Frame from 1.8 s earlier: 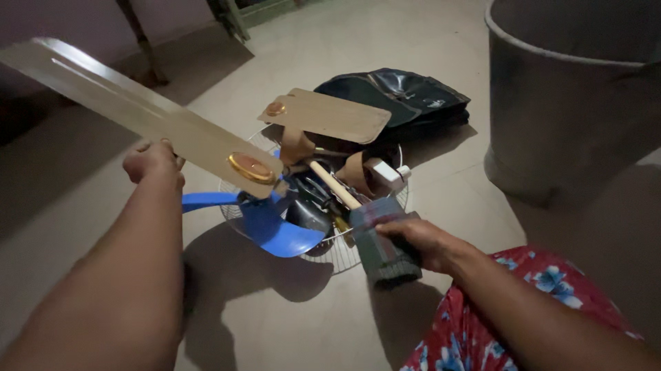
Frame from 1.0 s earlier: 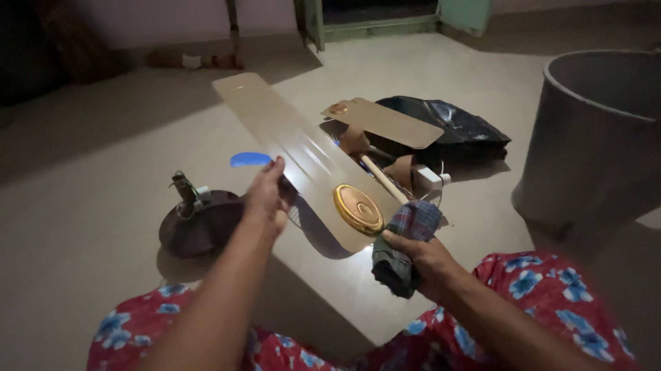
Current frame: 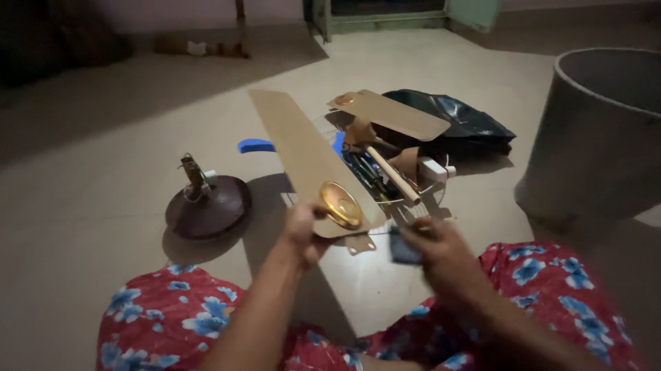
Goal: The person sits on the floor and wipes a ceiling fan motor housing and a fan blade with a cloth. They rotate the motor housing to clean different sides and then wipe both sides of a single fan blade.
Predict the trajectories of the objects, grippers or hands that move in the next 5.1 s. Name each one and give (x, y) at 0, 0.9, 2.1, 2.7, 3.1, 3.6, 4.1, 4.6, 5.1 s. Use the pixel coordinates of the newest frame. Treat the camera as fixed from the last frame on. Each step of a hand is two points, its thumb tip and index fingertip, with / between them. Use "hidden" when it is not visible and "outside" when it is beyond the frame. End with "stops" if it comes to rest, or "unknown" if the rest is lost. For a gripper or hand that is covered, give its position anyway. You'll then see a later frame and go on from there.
beige ceiling fan blade with gold oval ornament: (312, 165) (356, 163) (377, 182) (365, 206) (363, 200) (364, 193) (356, 194) (358, 189) (369, 198)
folded dark checked cloth: (409, 245) (380, 227) (357, 221) (330, 192) (352, 193) (290, 210) (330, 231) (284, 269) (386, 202)
left hand: (327, 201)/(347, 194) (328, 209)/(346, 209) (291, 207)/(345, 211) (283, 244)/(276, 247) (271, 219)/(295, 216) (259, 211)/(287, 204) (246, 211)/(278, 205) (281, 214)/(288, 205) (286, 214)/(293, 209)
right hand: (421, 248)/(392, 217) (405, 238)/(372, 208) (346, 247)/(350, 205) (342, 210)/(319, 189) (354, 211)/(340, 192) (280, 224)/(267, 202) (356, 242)/(329, 227) (306, 285)/(285, 255) (389, 217)/(377, 191)

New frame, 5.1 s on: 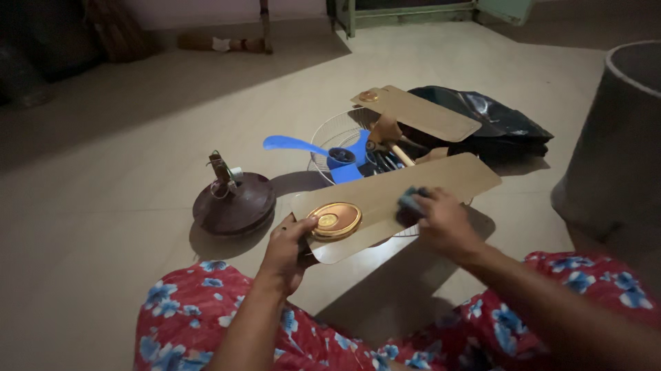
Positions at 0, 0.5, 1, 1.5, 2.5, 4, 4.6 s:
beige ceiling fan blade with gold oval ornament: (397, 203) (400, 203) (403, 205) (400, 207) (372, 199) (352, 227) (329, 216)
folded dark checked cloth: (413, 206) (423, 201) (352, 204) (390, 212) (420, 213) (339, 221) (407, 220)
left hand: (311, 218)/(317, 212) (317, 220)/(323, 213) (310, 222)/(314, 218) (309, 219)/(317, 211) (270, 218)/(308, 196) (328, 240)/(347, 239) (310, 238)/(328, 231)
right hand: (416, 223)/(404, 195) (428, 210)/(415, 189) (337, 210)/(328, 187) (392, 221)/(394, 198) (408, 214)/(390, 193) (325, 227)/(319, 200) (386, 220)/(388, 199)

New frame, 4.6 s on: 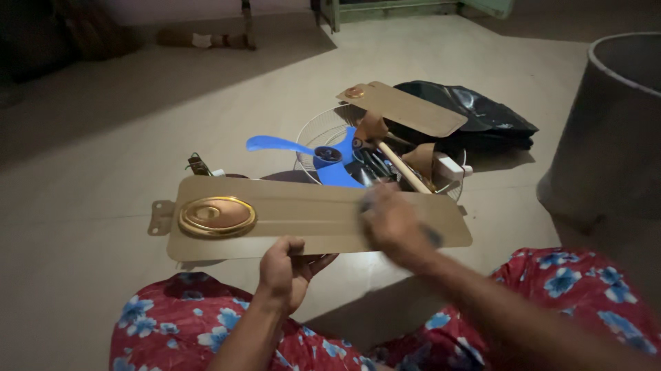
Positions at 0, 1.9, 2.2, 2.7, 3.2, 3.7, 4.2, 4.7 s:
beige ceiling fan blade with gold oval ornament: (315, 218) (307, 219) (338, 223) (315, 225) (313, 225) (320, 216) (332, 218) (314, 223)
folded dark checked cloth: (395, 221) (414, 193) (359, 231) (372, 236) (443, 221) (412, 210) (341, 220) (452, 209)
right hand: (374, 220)/(375, 199) (389, 205)/(401, 183) (341, 237)/(340, 206) (348, 241)/(346, 217) (433, 220)/(441, 200) (391, 210)/(388, 189) (323, 237)/(313, 204) (428, 196)/(435, 175)

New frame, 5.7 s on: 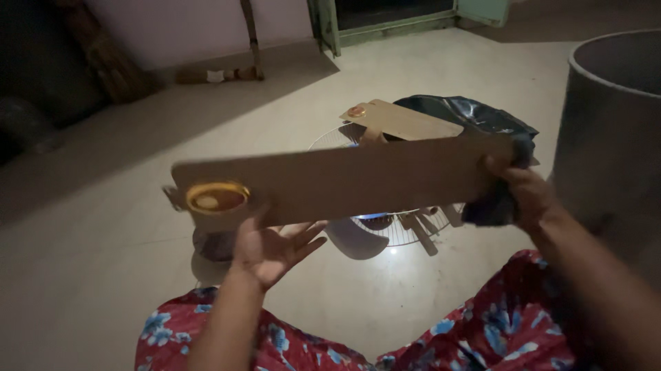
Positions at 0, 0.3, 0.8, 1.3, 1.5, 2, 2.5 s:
beige ceiling fan blade with gold oval ornament: (353, 180) (353, 217) (342, 206) (349, 205) (359, 209) (385, 227) (381, 238)
folded dark checked cloth: (500, 185) (492, 183) (478, 162) (356, 199) (371, 176) (376, 184) (302, 245)
left hand: (265, 202)/(303, 205) (236, 216)/(279, 218) (278, 228)/(286, 225) (322, 226)/(337, 214) (337, 231)/(352, 218) (260, 225)/(289, 226) (259, 224)/(302, 223)
right hand: (487, 162)/(484, 164) (474, 186)/(466, 183) (486, 168)/(464, 149) (344, 212)/(329, 170) (344, 171)/(357, 174) (362, 192)/(385, 199) (285, 265)/(281, 221)

